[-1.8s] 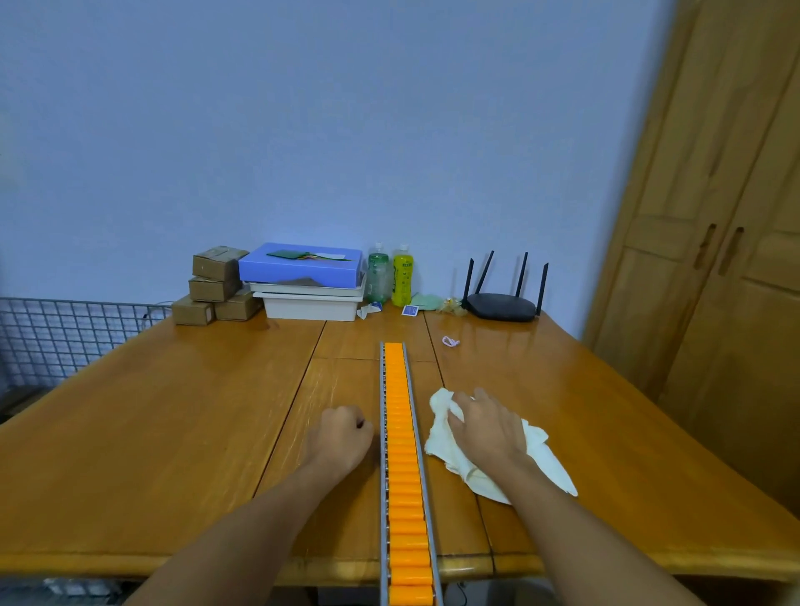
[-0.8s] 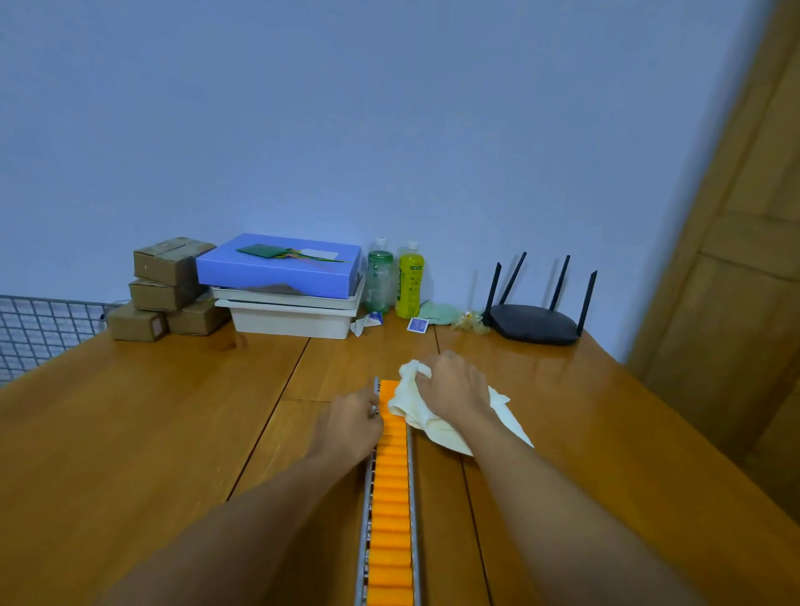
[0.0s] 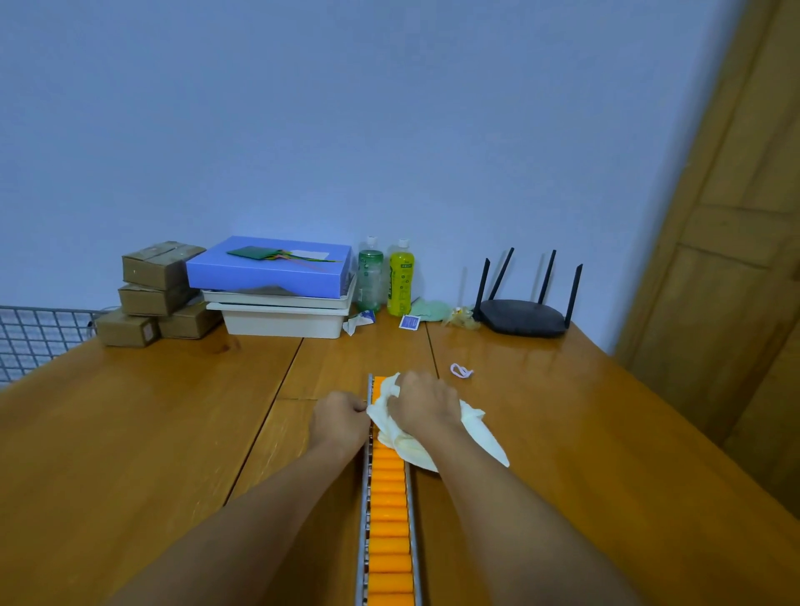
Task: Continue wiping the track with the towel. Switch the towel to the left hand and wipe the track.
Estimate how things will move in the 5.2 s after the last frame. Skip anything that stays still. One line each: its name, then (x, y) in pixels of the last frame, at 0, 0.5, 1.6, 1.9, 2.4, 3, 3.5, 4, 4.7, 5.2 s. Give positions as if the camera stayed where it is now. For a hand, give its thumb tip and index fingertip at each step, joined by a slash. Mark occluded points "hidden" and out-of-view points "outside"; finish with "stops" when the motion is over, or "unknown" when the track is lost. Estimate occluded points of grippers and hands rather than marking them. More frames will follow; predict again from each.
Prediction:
white towel: (431, 425) (437, 450) (470, 575) outside outside outside outside hidden (365, 536) (312, 449)
left hand: (358, 416)/(367, 430) (352, 439)/(363, 456) (350, 531)/(349, 540) (345, 548)/(349, 558) outside outside outside outside (410, 442)/(350, 363) (353, 371)/(348, 324)
right hand: (397, 392)/(402, 384) (397, 412)/(402, 404) (420, 515)/(431, 521) (421, 543)/(433, 540) outside outside outside unknown

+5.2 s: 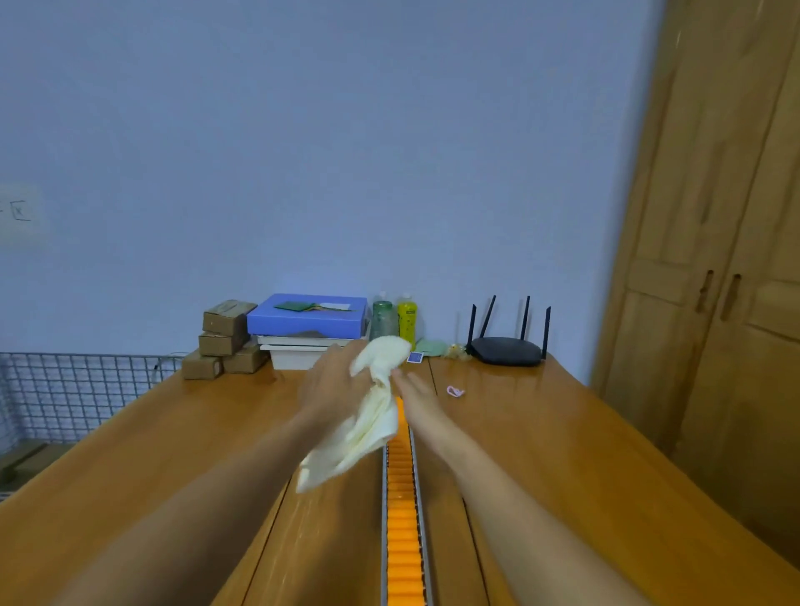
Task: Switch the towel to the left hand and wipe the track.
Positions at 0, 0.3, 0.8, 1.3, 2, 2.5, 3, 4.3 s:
white towel: (359, 415) (338, 406) (353, 425) (352, 432) (346, 447) (340, 465) (334, 493) outside
left hand: (380, 369)/(376, 347) (352, 372)/(365, 351) (377, 404)/(386, 383) (372, 412)/(384, 395) (369, 427)/(384, 408) (367, 447)/(386, 423) (365, 471)/(389, 443) outside/(383, 565)
right hand: (397, 368)/(389, 372) (427, 384)/(420, 393) (424, 399)/(420, 414) (407, 424)/(408, 427) (411, 437)/(410, 430) (415, 459)/(412, 448) (421, 473)/(414, 473) outside

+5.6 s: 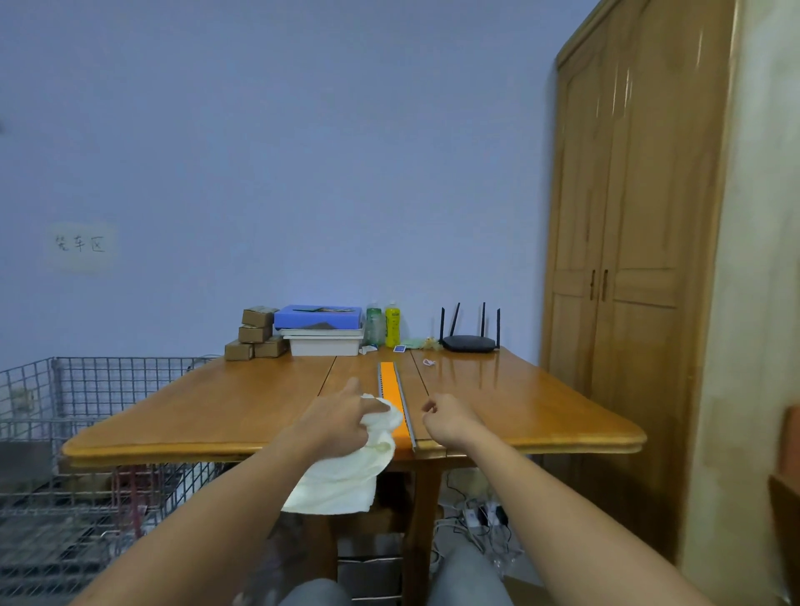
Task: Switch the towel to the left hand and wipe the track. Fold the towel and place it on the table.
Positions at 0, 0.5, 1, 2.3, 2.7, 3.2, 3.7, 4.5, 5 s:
white towel: (342, 459) (368, 406) (388, 363) (395, 341) (392, 342) (390, 337) (407, 337) (397, 334) (393, 325)
right hand: (428, 414)/(423, 413) (388, 349)/(386, 340) (411, 324)/(412, 324) (429, 308)/(427, 316) (421, 307)/(418, 321) (425, 303)/(423, 311) (425, 301)/(427, 316) (414, 308)/(416, 326) (424, 297)/(420, 302)

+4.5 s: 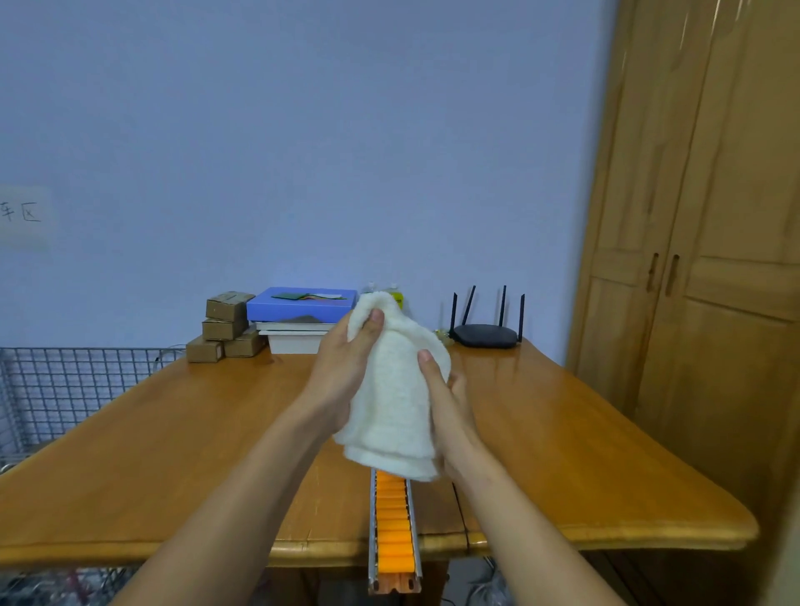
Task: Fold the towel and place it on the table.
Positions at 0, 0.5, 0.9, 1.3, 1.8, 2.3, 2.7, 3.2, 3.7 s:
white towel: (394, 390) (386, 379) (391, 379) (399, 382) (445, 386) (477, 405) (486, 437) (486, 461) (485, 465)
left hand: (380, 304)/(396, 309) (333, 312)/(355, 319) (334, 311)/(357, 319) (349, 316)/(367, 326) (399, 343)/(408, 337) (424, 367)/(432, 371) (442, 397)/(438, 400) (445, 430)/(438, 424) (442, 434)/(435, 429)
right hand: (422, 348)/(424, 362) (438, 333)/(433, 339) (445, 334)/(440, 336) (452, 339)/(448, 341) (496, 343)/(491, 350) (516, 361)/(513, 368) (520, 397)/(521, 403) (506, 430)/(518, 416) (507, 429)/(506, 426)

